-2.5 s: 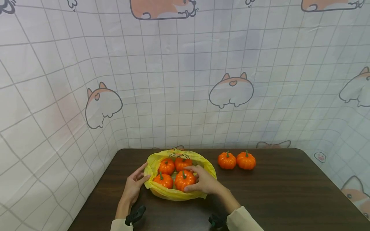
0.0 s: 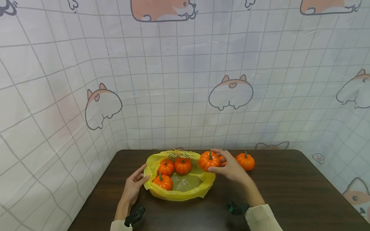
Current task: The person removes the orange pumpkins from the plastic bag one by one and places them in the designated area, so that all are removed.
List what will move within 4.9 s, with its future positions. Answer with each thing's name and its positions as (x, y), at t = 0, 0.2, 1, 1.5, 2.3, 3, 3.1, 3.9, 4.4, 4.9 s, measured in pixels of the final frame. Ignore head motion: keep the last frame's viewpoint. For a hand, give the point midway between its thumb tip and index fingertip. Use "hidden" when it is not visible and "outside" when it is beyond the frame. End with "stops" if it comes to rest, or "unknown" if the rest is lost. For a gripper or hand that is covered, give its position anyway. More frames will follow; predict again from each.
small orange pumpkin: (210, 161) (213, 160) (225, 156) (234, 154) (248, 154) (260, 156) (261, 157) (268, 162) (266, 163) (265, 162)
right hand: (208, 157) (212, 156) (224, 152) (232, 150) (246, 149) (257, 151) (259, 153) (265, 158) stops

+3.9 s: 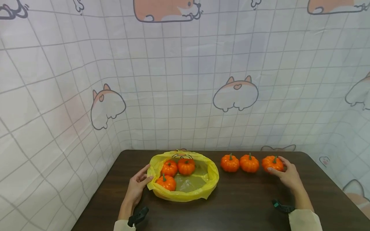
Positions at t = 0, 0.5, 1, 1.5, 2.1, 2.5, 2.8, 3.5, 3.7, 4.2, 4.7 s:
right hand: (270, 160) (269, 161) (268, 159) (266, 160) (266, 160) (266, 161) (268, 161) (266, 152) (252, 149) (215, 156) (193, 166)

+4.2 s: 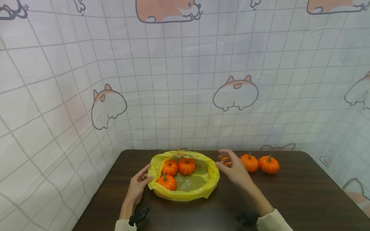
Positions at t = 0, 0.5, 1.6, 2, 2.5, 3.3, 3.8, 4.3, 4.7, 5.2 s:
small orange pumpkin: (166, 183) (166, 183) (166, 183) (166, 183) (167, 183) (167, 182) (169, 181) (171, 178) (173, 176) (174, 173)
right hand: (215, 156) (194, 165) (174, 171) (171, 176) (170, 179) (171, 179) (171, 176) (174, 172) (176, 170) (177, 167)

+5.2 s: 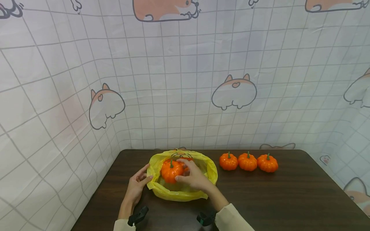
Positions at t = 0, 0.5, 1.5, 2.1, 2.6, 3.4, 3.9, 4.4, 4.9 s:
small orange pumpkin: (172, 172) (173, 171) (182, 170) (191, 172) (204, 173) (220, 173) (231, 174) (238, 173) (241, 174)
right hand: (176, 167) (177, 165) (184, 164) (195, 167) (207, 168) (222, 169) (233, 170) (239, 168) (242, 170)

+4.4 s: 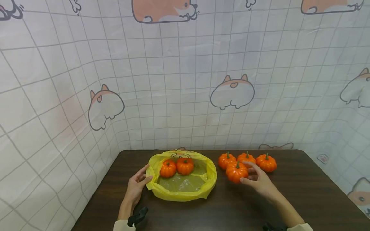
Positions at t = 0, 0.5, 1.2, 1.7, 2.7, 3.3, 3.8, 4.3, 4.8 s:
right hand: (238, 167) (241, 169) (241, 171) (242, 171) (242, 171) (242, 171) (244, 170) (242, 164) (218, 165)

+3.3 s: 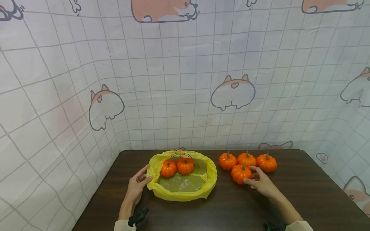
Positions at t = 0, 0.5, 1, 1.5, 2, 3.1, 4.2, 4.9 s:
right hand: (243, 171) (244, 169) (243, 164) (219, 165) (200, 167) (186, 164) stops

